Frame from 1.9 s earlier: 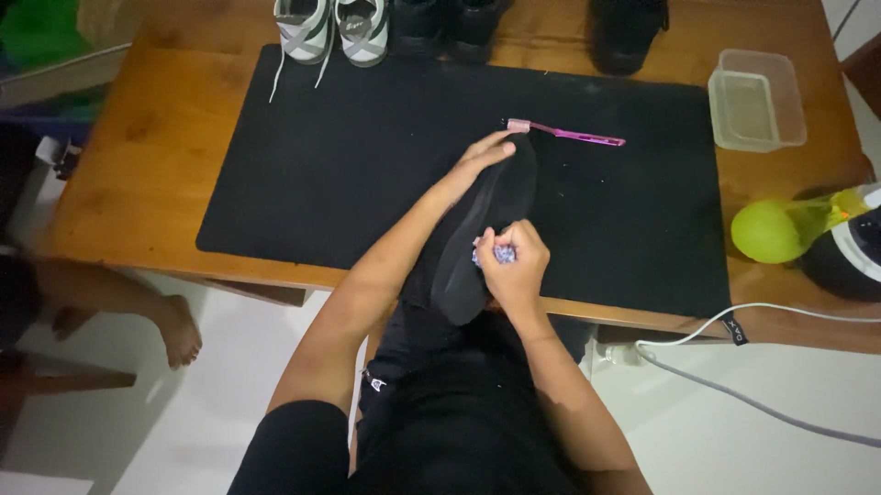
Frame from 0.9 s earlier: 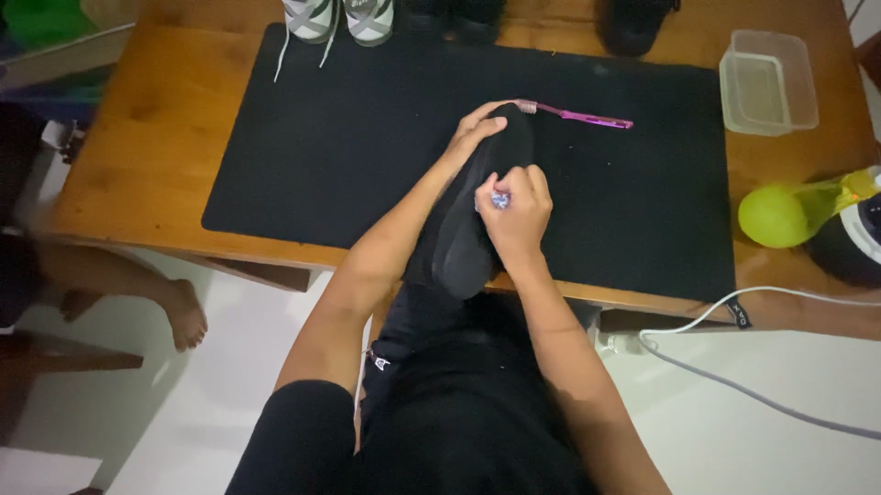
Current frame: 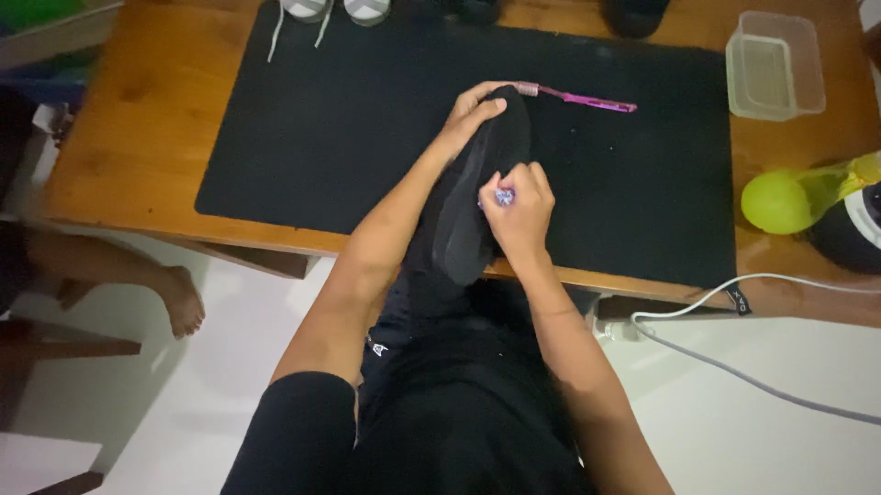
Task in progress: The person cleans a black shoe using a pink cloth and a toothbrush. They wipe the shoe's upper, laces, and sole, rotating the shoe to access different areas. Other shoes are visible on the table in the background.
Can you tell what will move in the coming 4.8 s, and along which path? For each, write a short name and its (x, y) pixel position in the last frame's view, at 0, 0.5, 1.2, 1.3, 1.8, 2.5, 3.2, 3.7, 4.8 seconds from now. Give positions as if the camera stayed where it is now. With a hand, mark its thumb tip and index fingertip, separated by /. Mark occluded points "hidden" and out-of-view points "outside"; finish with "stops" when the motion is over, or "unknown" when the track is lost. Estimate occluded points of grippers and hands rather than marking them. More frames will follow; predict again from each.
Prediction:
pink and blue patterned cloth: (501, 198) (504, 199) (492, 246) (496, 207) (472, 257) (486, 208) (459, 227) (468, 238) (513, 155)
left hand: (503, 102)/(516, 88) (506, 101)/(519, 86) (502, 102)/(516, 88) (502, 102)/(515, 88) (502, 102)/(513, 93) (500, 104)/(511, 93) (501, 103)/(511, 94) (501, 105)/(512, 94) (507, 92)/(505, 71)
right hand: (498, 180)/(509, 196) (498, 183)/(509, 201) (487, 219)/(500, 244) (491, 188)/(503, 209) (461, 231)/(474, 255) (475, 186)/(486, 208) (449, 200)/(462, 223) (454, 206)/(469, 236) (519, 138)/(523, 154)

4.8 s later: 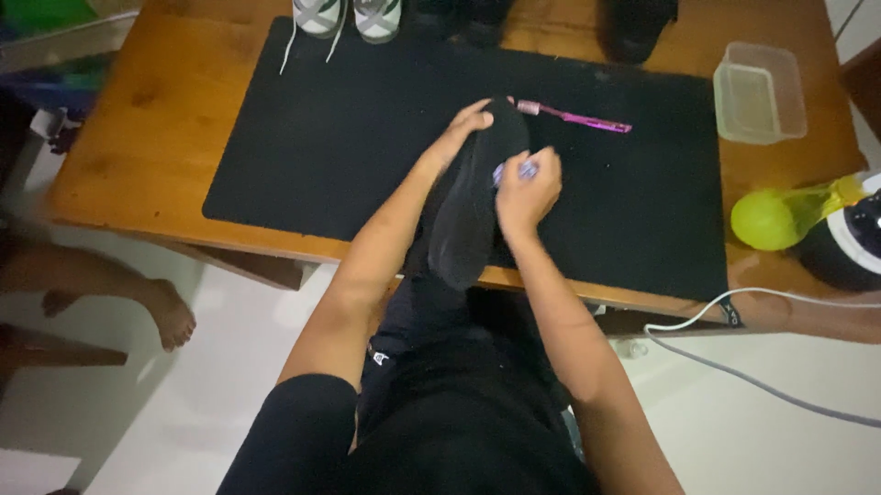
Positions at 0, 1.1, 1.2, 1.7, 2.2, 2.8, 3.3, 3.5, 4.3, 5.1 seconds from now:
pink and blue patterned cloth: (520, 170) (443, 302) (468, 268) (537, 141) (521, 154) (520, 245) (520, 180) (527, 136) (512, 200) (489, 258)
left hand: (514, 111)/(512, 91) (499, 124)/(519, 109) (500, 124)/(518, 107) (499, 111)/(531, 89) (498, 122)/(488, 85) (505, 112)/(478, 79) (515, 114)/(495, 68) (518, 113)/(501, 68) (519, 117)/(503, 79) (508, 111)/(497, 90)
right hand: (526, 154)/(529, 169) (426, 280)/(445, 298) (454, 240)/(469, 265) (535, 115)/(546, 132) (516, 126)/(514, 139) (491, 268)/(505, 233) (490, 182)/(513, 174) (501, 137)/(527, 135) (501, 196)/(502, 198) (485, 249)/(484, 244)

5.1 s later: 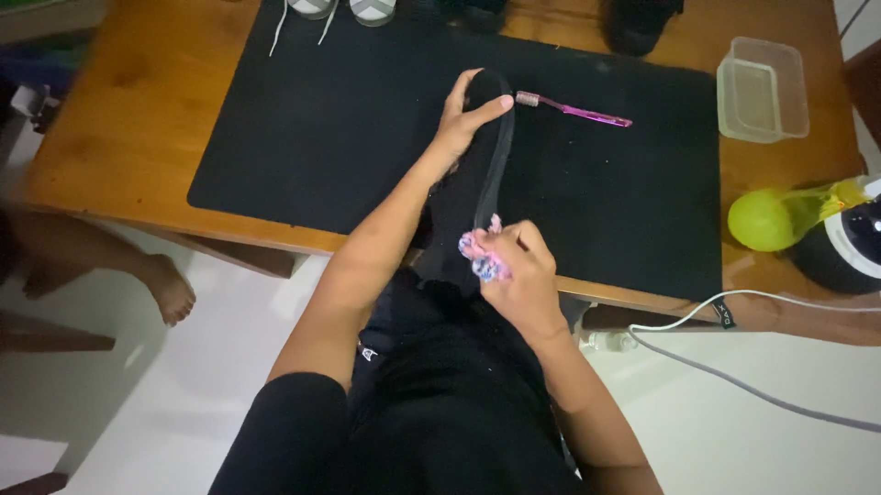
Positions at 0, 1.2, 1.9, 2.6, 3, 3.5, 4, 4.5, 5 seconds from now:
black sneaker: (469, 186) (510, 185) (485, 166) (473, 158) (472, 174) (477, 168) (498, 189) (494, 184) (504, 196)
pink and blue patterned cloth: (483, 253) (540, 290) (525, 209) (481, 218) (489, 148) (500, 274) (537, 259) (546, 155) (571, 95)
left hand: (506, 101)/(495, 77) (514, 97)/(469, 79) (494, 85)/(446, 74) (491, 88)/(480, 35) (483, 96)/(474, 26) (484, 92)/(471, 27) (531, 161)/(524, 71) (512, 154)/(523, 68) (539, 165)/(537, 73)
right hand: (479, 244)/(478, 239) (525, 283)/(540, 276) (515, 203)/(518, 185) (477, 204)/(471, 197) (488, 139)/(485, 124) (472, 279)/(493, 249) (511, 257)/(519, 239) (530, 137)/(539, 121) (554, 82)/(564, 71)

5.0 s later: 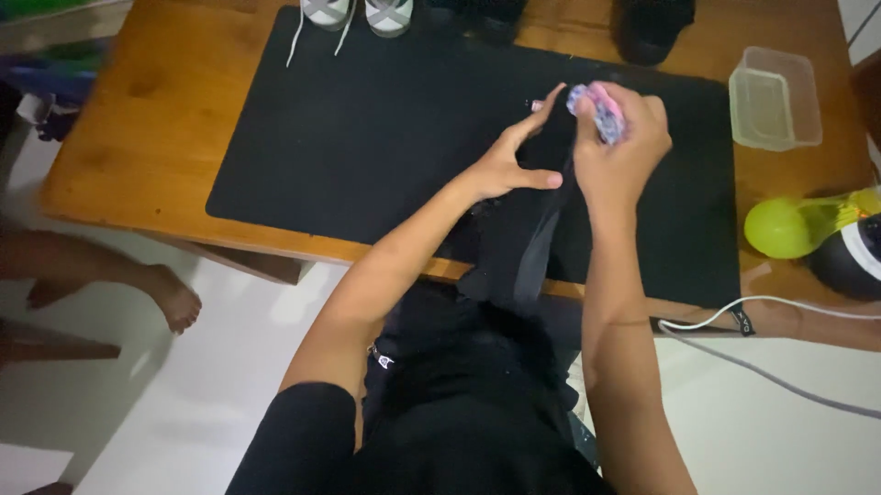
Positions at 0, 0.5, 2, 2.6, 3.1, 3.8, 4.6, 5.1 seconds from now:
pink and blue patterned cloth: (599, 111) (581, 217) (572, 240) (584, 132) (580, 178) (548, 285) (566, 186) (584, 124)
left hand: (563, 178)/(560, 88) (564, 176)/(555, 104) (561, 147)/(554, 107) (553, 141)/(549, 108) stops
right hand: (582, 98)/(591, 87) (564, 204)/(573, 189) (542, 230)/(553, 219) (555, 126)/(575, 121) (553, 167)/(572, 165) (524, 272)/(541, 279) (551, 175)/(558, 177) (571, 114)/(576, 115)

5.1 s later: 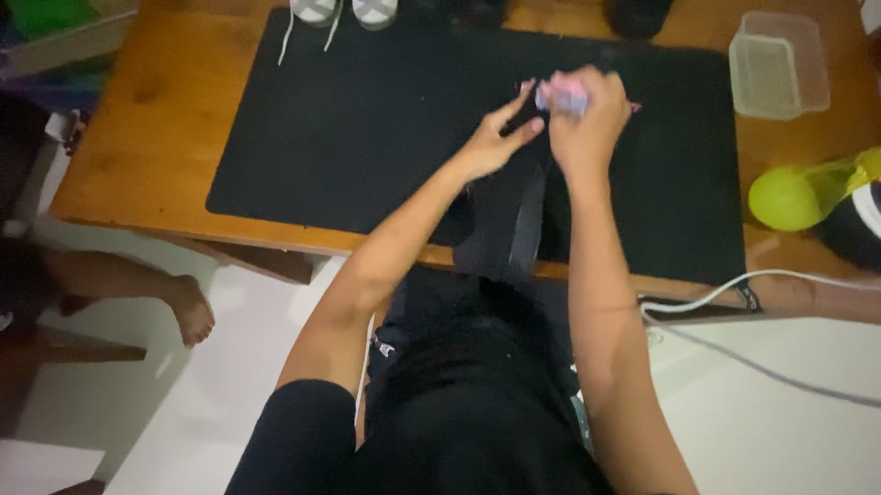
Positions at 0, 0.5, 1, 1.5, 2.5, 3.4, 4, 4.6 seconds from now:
black sneaker: (513, 182) (512, 183) (523, 177) (515, 203) (502, 223) (500, 157) (517, 127) (529, 129)
pink and blue patterned cloth: (564, 96) (526, 236) (567, 282) (593, 305) (550, 169) (594, 265) (609, 172) (583, 125)
left hand: (539, 121)/(533, 80) (539, 124)/(533, 83) (490, 116)/(500, 77) (498, 123)/(501, 87) (525, 108)/(527, 117) (422, 72)/(427, 72) (483, 89)/(455, 56) (524, 119)/(469, 47)
right hand: (551, 87)/(555, 88) (518, 227)/(517, 224) (563, 261)/(567, 265) (588, 284)/(593, 274) (528, 161)/(534, 156) (584, 248)/(590, 237) (607, 145)/(612, 137) (584, 136)/(567, 122)

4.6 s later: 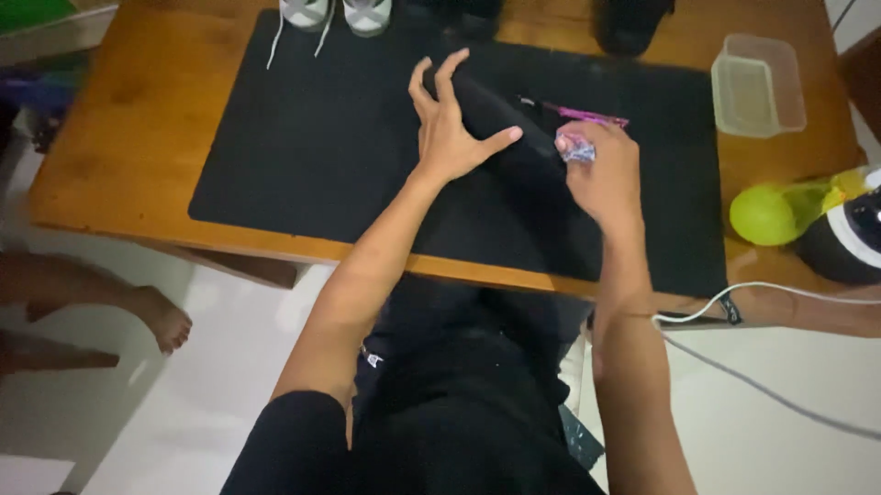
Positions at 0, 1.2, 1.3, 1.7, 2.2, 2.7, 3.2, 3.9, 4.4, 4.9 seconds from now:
black sneaker: (523, 148) (518, 158) (516, 153) (513, 150) (501, 160) (510, 144) (504, 162) (519, 175) (531, 167) (525, 180)
pink and blue patterned cloth: (575, 146) (511, 163) (517, 172) (529, 165) (467, 98) (535, 173) (480, 123) (500, 152) (562, 203) (488, 189)
left hand: (518, 138)/(465, 66) (518, 170)/(466, 75) (521, 172)/(464, 76) (521, 178)/(456, 68) (529, 185)/(439, 75) (502, 151)/(443, 54) (455, 144)/(453, 42) (470, 160)/(483, 81) (483, 92)/(477, 102) (485, 99)/(485, 94)
right hand: (576, 157)/(560, 142) (497, 155)/(494, 130) (507, 163)/(502, 138) (513, 163)/(500, 141) (462, 85)/(440, 76) (502, 167)/(502, 168) (457, 102)/(446, 96) (498, 143)/(473, 140) (547, 196)/(536, 195) (477, 165)/(467, 166)

